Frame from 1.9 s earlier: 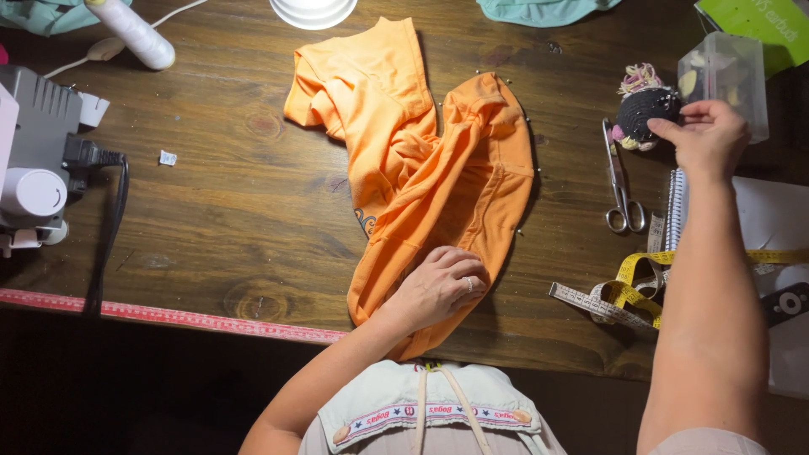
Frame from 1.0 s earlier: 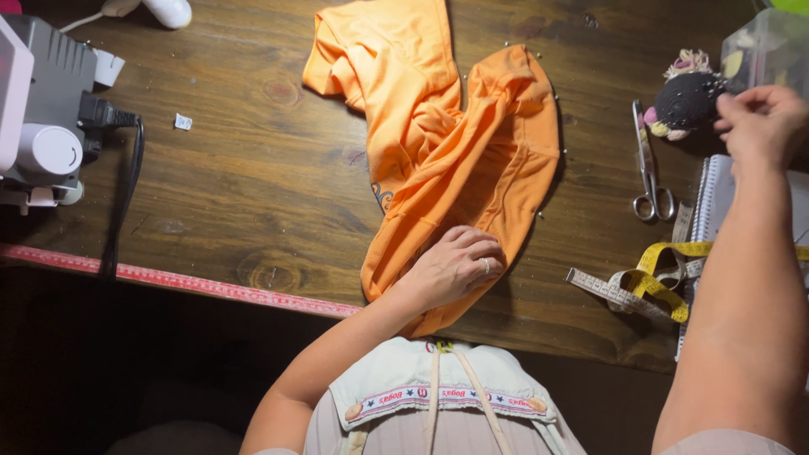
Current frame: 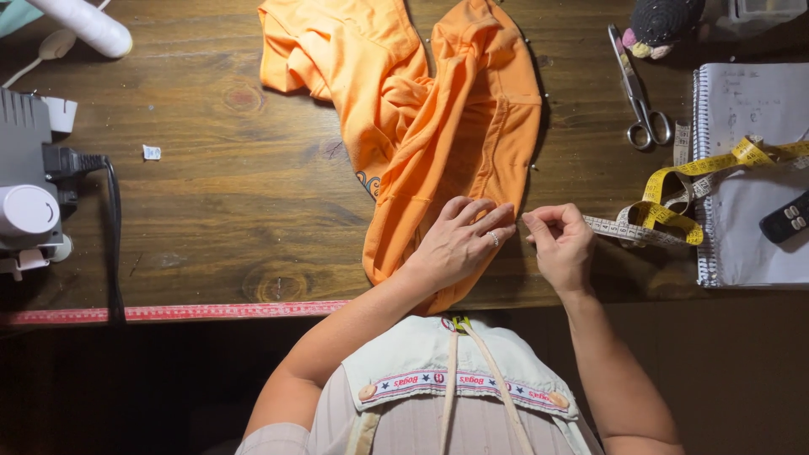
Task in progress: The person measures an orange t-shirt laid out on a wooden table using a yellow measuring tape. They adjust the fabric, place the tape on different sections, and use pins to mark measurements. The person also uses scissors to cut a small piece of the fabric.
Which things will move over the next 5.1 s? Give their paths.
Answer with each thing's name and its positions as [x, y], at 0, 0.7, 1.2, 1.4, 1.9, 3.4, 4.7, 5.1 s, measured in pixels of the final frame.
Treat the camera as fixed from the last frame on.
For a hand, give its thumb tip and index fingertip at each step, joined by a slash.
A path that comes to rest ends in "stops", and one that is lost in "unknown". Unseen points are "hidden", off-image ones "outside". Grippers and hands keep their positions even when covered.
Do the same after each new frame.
orange t-shirt: [423, 126] [424, 128] [425, 128] [425, 127] [440, 123] [444, 136] [453, 129] [461, 119]
small sewing pin: [522, 217] [512, 229] [510, 230] [619, 102] stops
left hand: [496, 238]/[513, 229] [503, 239]/[497, 229] [504, 237]/[498, 230] [508, 244]/[513, 219] [544, 180]/[549, 139] [485, 290]/[477, 288] [530, 228]/[557, 195] [552, 213]/[573, 165]
right hand: [527, 213]/[536, 220] [524, 223]/[528, 228] [513, 220]/[519, 223] [529, 226]/[535, 224] [522, 249]/[528, 244] [521, 133]/[523, 98] [506, 285]/[518, 290] [519, 272]/[546, 263]

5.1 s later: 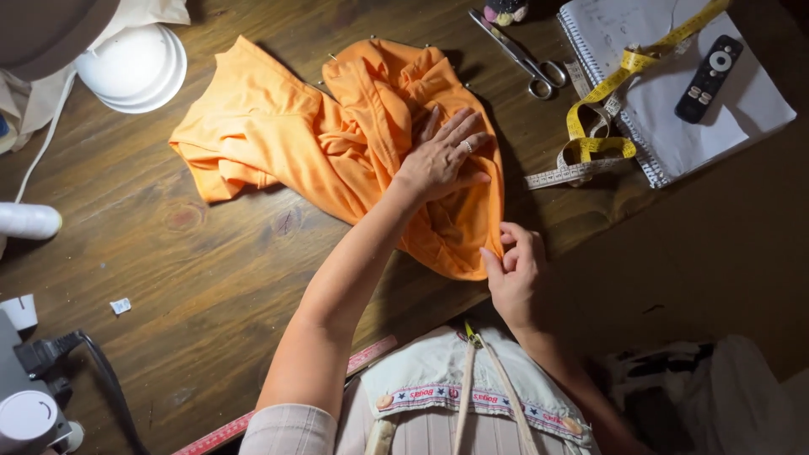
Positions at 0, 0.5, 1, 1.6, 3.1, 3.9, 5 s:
orange t-shirt: [373, 142] [370, 149] [360, 145] [355, 160] [352, 188] [355, 188] [347, 182]
yellow and white measuring tape: [592, 119] [592, 119] [592, 119] [592, 119] [562, 121] [561, 122] [557, 128]
left hand: [491, 184]/[489, 135] [333, 133]/[380, 111] [273, 143]/[281, 152] [460, 196]/[448, 155] [448, 240]/[433, 234] [452, 180]/[443, 162] [457, 230]/[434, 209]
right hand: [486, 249]/[503, 230] [485, 241]/[496, 231] [511, 234]/[507, 227] [523, 224]/[525, 216] [484, 194]/[488, 194] [472, 202]/[468, 200] [443, 195]/[447, 192]

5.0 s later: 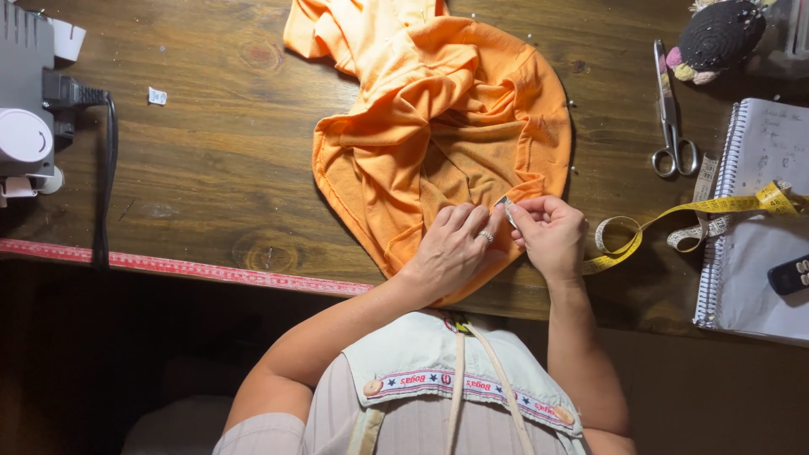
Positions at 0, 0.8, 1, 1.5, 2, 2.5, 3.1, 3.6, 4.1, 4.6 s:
orange t-shirt: [436, 133] [439, 140] [437, 142] [430, 137] [436, 146] [440, 152] stops
yellow and white measuring tape: [664, 217] [659, 217] [658, 216] [641, 227] [635, 231] [644, 231] [643, 234] stops
left hand: [502, 245]/[497, 213] [501, 265]/[498, 205] [495, 269]/[495, 207] [458, 259]/[473, 204] [482, 253]/[471, 247] [492, 247]/[486, 254] [465, 208]/[468, 190] [478, 259]/[462, 252] [483, 270]/[470, 259] [504, 276]/[494, 253]
right hand: [511, 205]/[516, 204] [541, 233]/[550, 228] [538, 235]/[545, 231] [506, 240]/[510, 239] [512, 235]/[510, 232] [518, 231]/[520, 236] [531, 238]/[523, 242] [529, 244]/[515, 247] [533, 249]/[516, 248] [507, 249]/[517, 253]

